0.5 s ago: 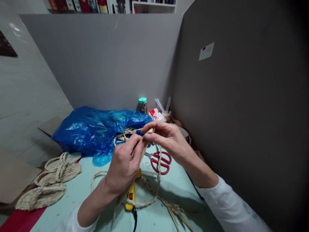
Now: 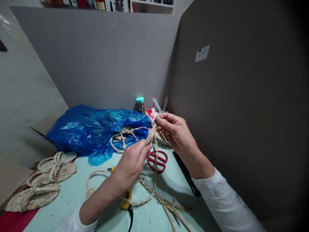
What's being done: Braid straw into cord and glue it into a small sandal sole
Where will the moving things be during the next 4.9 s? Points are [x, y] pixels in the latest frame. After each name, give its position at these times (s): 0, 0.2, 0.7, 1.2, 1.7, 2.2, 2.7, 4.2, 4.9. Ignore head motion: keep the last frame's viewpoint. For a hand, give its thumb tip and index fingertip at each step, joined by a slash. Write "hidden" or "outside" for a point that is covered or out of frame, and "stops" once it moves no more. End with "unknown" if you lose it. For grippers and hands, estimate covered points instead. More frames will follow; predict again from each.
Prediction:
bunch of straw strands: [150, 137] [145, 134] [130, 135] [134, 137] [136, 139] [134, 143] [112, 144] [121, 145] [128, 145]
left hand: [150, 145]/[147, 156] [144, 139]/[141, 150] [128, 132]/[120, 144] [135, 139]/[140, 134] [137, 138]/[141, 141] [137, 142]/[137, 148] [122, 132]/[124, 133] [129, 139]/[129, 141] [135, 140]/[135, 141]
right hand: [156, 118]/[157, 121] [154, 121]/[155, 122] [145, 136]/[143, 140] [144, 135]/[145, 139] [146, 140]/[143, 142] [139, 140]/[139, 141] [139, 149]/[140, 145] [142, 152]/[145, 147] [144, 152]/[146, 147]

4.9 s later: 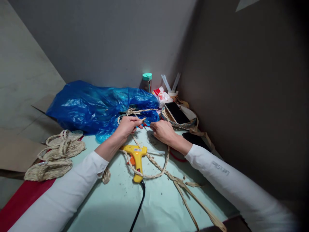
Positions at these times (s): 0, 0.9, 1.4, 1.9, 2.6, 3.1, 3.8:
bunch of straw strands: [135, 126] [143, 123] [143, 124] [141, 125] [142, 124] [143, 124] [121, 125]
left hand: [143, 120]/[143, 121] [147, 121]/[145, 119] [145, 120]/[143, 120] [144, 116]/[141, 116] [145, 122]/[143, 120] [146, 123]/[144, 120] [145, 131]/[144, 125]
right hand: [152, 133]/[153, 128] [145, 122]/[146, 118] [146, 126]/[147, 122] [144, 130]/[145, 125] [143, 124]/[144, 119] [143, 123]/[144, 123] [142, 127]/[143, 125]

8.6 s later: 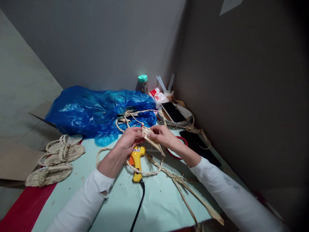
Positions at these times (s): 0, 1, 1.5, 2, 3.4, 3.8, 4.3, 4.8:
bunch of straw strands: [152, 140] [144, 134] [149, 136] [147, 133] [152, 140] [150, 142] [148, 139] [144, 133]
right hand: [148, 135]/[151, 138] [146, 139]/[146, 138] [148, 130]/[148, 131] [148, 131]/[146, 132] stops

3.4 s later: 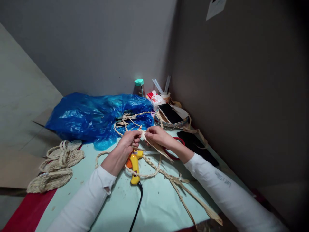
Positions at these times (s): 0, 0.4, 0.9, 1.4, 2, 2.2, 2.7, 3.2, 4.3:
bunch of straw strands: [150, 142] [148, 144] [146, 142] [142, 135] [145, 137] [145, 137] [140, 143] [137, 141] [136, 143]
left hand: [144, 127]/[145, 128] [145, 129]/[145, 129] [146, 130]/[145, 130] [148, 132]/[147, 132] [146, 134]/[145, 133] [146, 134]/[145, 134] [143, 128]/[146, 129] [144, 132]/[146, 133] [144, 135]/[144, 136]
right hand: [142, 135]/[143, 136] [141, 137]/[143, 136] [142, 138]/[145, 136] [142, 141]/[143, 136] [146, 133]/[153, 140] [146, 137]/[154, 142] [144, 154]/[142, 157] [160, 124]/[161, 127] [140, 134]/[140, 134]

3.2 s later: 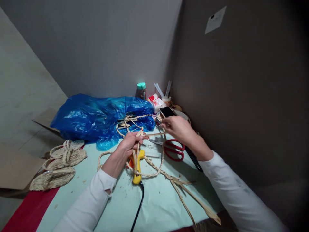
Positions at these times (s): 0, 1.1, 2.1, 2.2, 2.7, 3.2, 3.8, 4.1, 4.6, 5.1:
bunch of straw strands: [139, 142] [138, 144] [148, 147] [146, 146] [149, 142] [145, 145] [140, 145] [140, 144] [142, 143] [147, 142]
right hand: [161, 126]/[162, 129] [141, 136]/[141, 136] [140, 135]/[140, 134] [140, 135]/[139, 134] [142, 136]/[143, 134] [146, 135]/[147, 132] [143, 137]/[144, 134] [139, 141]/[140, 138] [140, 137]/[141, 135] [141, 137]/[140, 136]

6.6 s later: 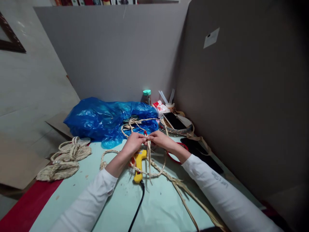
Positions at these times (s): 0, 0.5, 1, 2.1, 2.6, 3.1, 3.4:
bunch of straw strands: [148, 147] [147, 139] [148, 142] [145, 147] [148, 149] [149, 144] [152, 150]
left hand: [149, 138]/[147, 137] [157, 147]/[154, 147] [153, 136]/[151, 135] [152, 139]/[151, 138] [151, 142]/[148, 142] [158, 157]/[155, 156] [152, 141]/[152, 145]

